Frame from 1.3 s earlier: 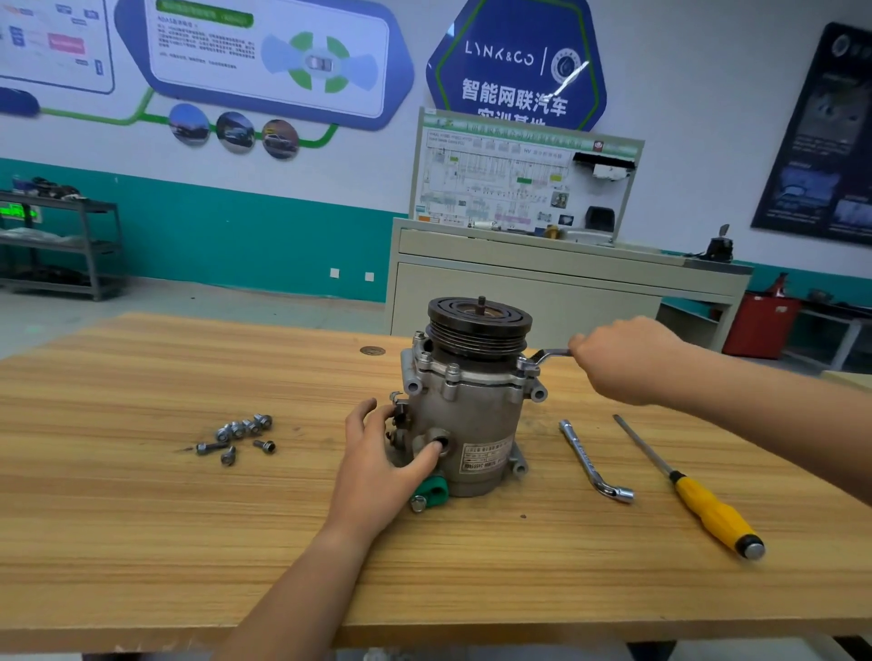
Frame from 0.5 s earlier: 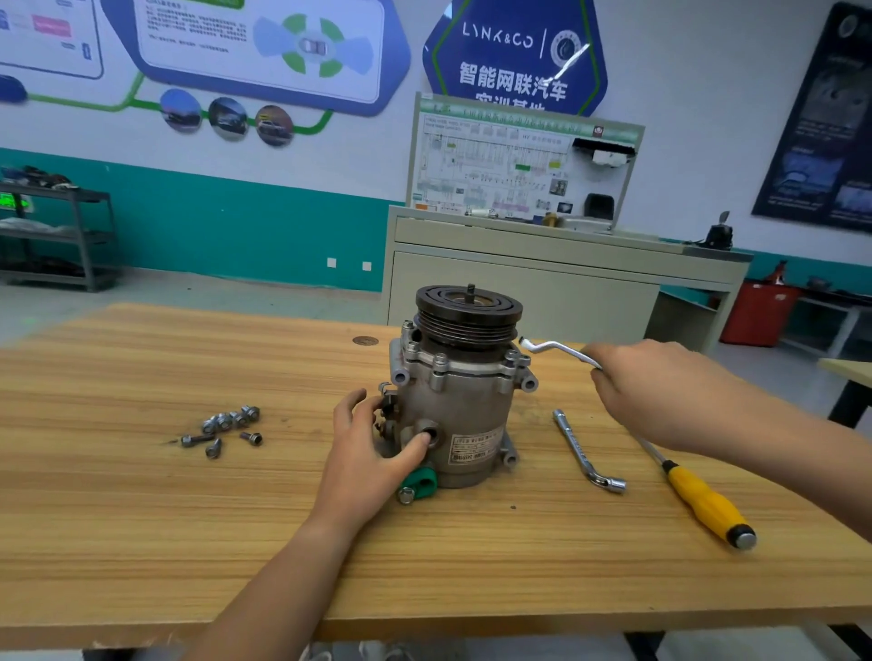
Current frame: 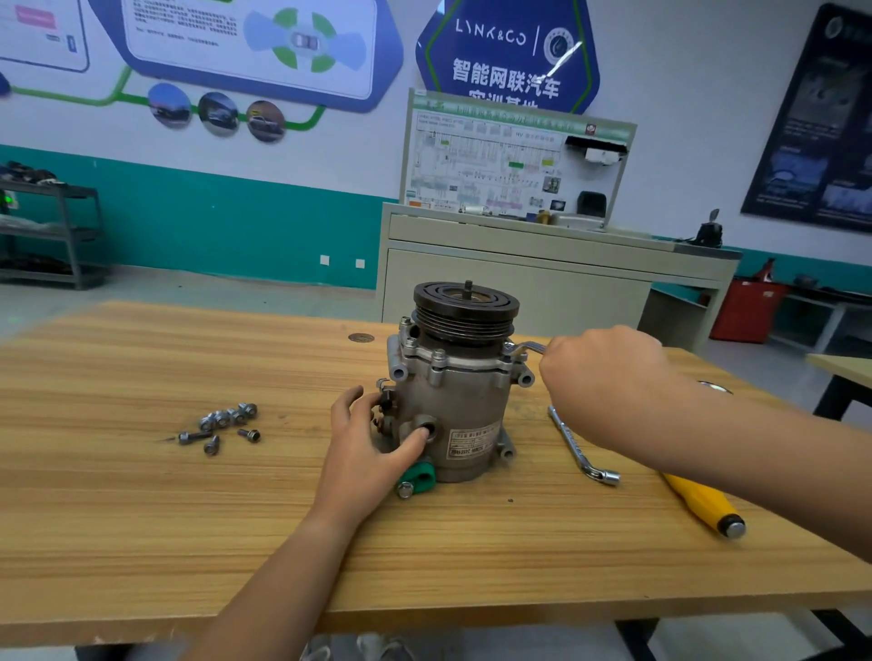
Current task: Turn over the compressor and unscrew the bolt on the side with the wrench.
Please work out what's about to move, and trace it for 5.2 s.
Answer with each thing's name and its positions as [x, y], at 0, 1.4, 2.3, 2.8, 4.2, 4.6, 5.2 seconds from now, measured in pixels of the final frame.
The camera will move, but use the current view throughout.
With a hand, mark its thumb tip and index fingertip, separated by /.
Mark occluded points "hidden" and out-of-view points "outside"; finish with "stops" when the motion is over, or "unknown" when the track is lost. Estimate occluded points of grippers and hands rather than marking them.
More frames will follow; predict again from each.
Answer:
silver offset ring wrench: [542, 349] [564, 352] [554, 332] [598, 293] [525, 327] [575, 348] [547, 348]
right hand: [567, 369]/[557, 369] [576, 361]/[575, 372] [588, 333]/[565, 319] [573, 295]/[563, 278] [542, 322]/[524, 312] [572, 355]/[567, 366] [540, 364]/[569, 372]

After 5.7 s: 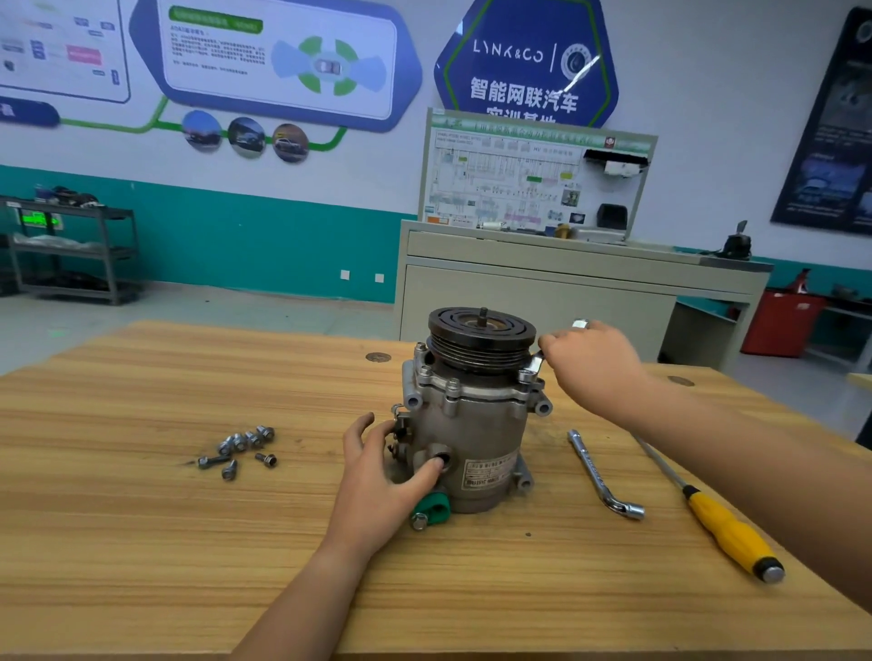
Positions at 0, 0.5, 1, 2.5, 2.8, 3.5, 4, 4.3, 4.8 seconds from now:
silver offset ring wrench: [541, 356] [587, 377] [562, 376] [568, 380] [560, 372] [575, 294] [566, 374] [547, 371] [551, 370]
right hand: [560, 348]/[548, 347] [596, 384]/[598, 404] [574, 388]/[589, 395] [605, 393]/[569, 372] [575, 384]/[573, 385] [573, 307]/[566, 288] [590, 384]/[570, 384] [583, 388]/[555, 383] [575, 374]/[559, 366]

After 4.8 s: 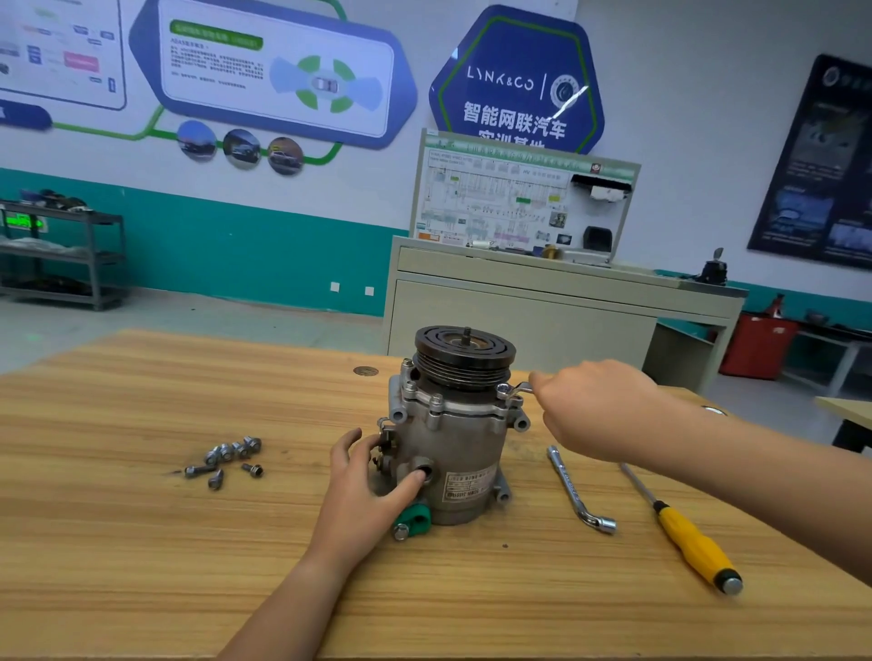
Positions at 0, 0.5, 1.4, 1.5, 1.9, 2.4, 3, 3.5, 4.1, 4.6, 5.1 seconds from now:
silver offset ring wrench: [529, 388] [528, 390] [541, 393] [535, 391] [526, 387] [522, 393] [520, 396] [536, 389] [532, 350] [543, 398] [536, 380]
left hand: [419, 473]/[382, 428] [419, 473]/[385, 431] [420, 473]/[384, 428] [420, 475]/[387, 431] [420, 474]/[388, 432] [420, 470]/[383, 428] [419, 472]/[383, 422] [420, 470]/[386, 409] [417, 474]/[388, 416] stops
right hand: [551, 393]/[536, 385] [568, 398]/[538, 367] [556, 396]/[550, 403] [558, 396]/[550, 405] [534, 414]/[547, 411] [567, 415]/[549, 406] [581, 434]/[559, 404] [576, 404]/[553, 386] [539, 351]/[534, 343] [571, 410]/[552, 410] [566, 381]/[550, 378]

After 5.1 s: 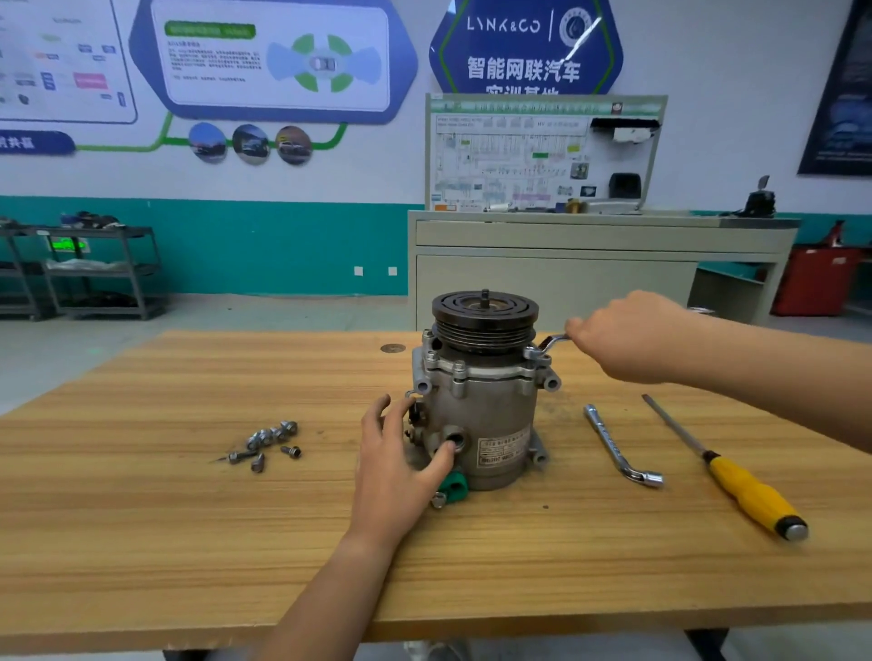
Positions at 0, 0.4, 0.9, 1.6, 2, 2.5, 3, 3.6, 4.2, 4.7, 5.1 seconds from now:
silver offset ring wrench: [564, 337] [578, 287] [550, 348] [546, 334] [586, 312] [558, 347] [549, 334] [583, 407] [612, 409] [617, 405] [606, 406]
small steel bolt: [528, 358] [528, 358] [528, 358] [528, 358] [528, 358] hidden hidden [529, 363] [415, 261] [225, 475] [241, 454]
left hand: [451, 442]/[417, 388] [450, 442]/[414, 392] [447, 437]/[408, 391] [449, 437]/[413, 392] [449, 442]/[417, 392] [449, 443]/[418, 390] [449, 439]/[417, 389] [523, 362]/[537, 344] [404, 265]/[411, 239] [222, 481]/[227, 469] [247, 461]/[246, 434]
right hand: [597, 335]/[580, 333] [571, 306]/[568, 303] [594, 354]/[579, 364] [570, 328]/[545, 320] [586, 322]/[596, 326] [596, 346]/[580, 347] [557, 328]/[550, 326] [565, 407]/[558, 427] [595, 403]/[575, 419] [604, 402]/[581, 419] [594, 404]/[573, 422]

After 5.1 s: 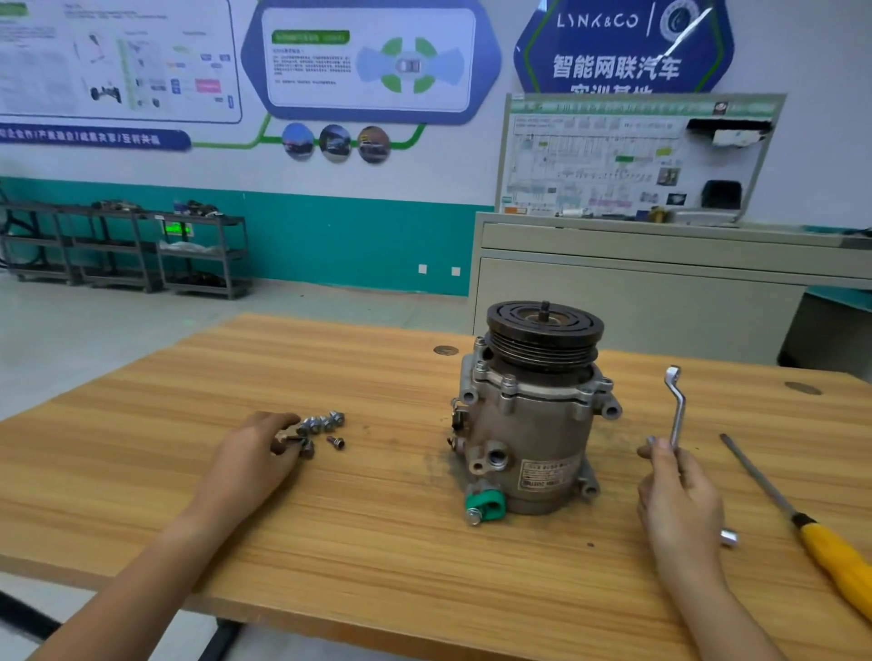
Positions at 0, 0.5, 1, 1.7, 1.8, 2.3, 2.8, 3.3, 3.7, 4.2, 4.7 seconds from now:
grey metal compressor with black pulley: [531, 409] [532, 408] [536, 414] [544, 427] [541, 427] [514, 420] [522, 412] [521, 411] [507, 397] stops
silver offset ring wrench: [673, 443] [667, 444] [665, 442] [670, 451] [656, 442] [612, 436] [611, 439] [616, 433] [593, 414] [621, 390] [612, 381]
left hand: [295, 445]/[297, 419] [459, 342]/[474, 351] [484, 350]/[486, 354] [490, 340]/[505, 340] [485, 340]/[504, 345] [461, 352]/[466, 352] [558, 427]/[431, 349] [563, 444]/[444, 353] [535, 408]/[447, 340] [524, 432]/[479, 376] [511, 437]/[493, 385]
right hand: [658, 439]/[631, 455] [648, 441]/[626, 459] [641, 440]/[623, 460] [603, 435]/[646, 399] [588, 443]/[619, 409] [556, 419]/[573, 406] [560, 416]/[568, 399] [560, 414]/[576, 400] [539, 391]/[554, 394] [609, 382]/[588, 380] [604, 377]/[607, 372]

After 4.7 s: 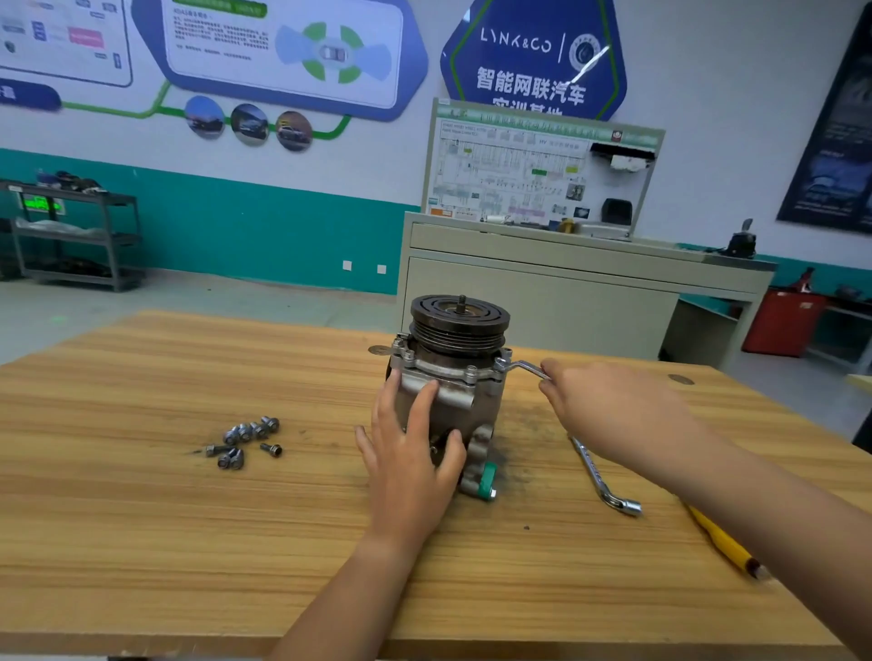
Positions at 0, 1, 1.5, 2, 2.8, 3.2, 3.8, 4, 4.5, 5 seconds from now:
silver offset ring wrench: [546, 377] [549, 356] [549, 315] [576, 378] [524, 369] [547, 353] [578, 339] [582, 369] [532, 364] [542, 356]
left hand: [456, 433]/[438, 384] [480, 451]/[478, 396] [471, 436]/[466, 381] [418, 413]/[395, 372] [422, 416]/[387, 372] stops
right hand: [541, 373]/[542, 369] [565, 352]/[557, 347] [545, 319]/[535, 302] [570, 376]/[555, 370] [540, 391]/[521, 336] [559, 347]/[527, 340] [567, 344]/[570, 339] [581, 373]/[581, 381] [561, 372]/[535, 359] [567, 360]/[546, 346]

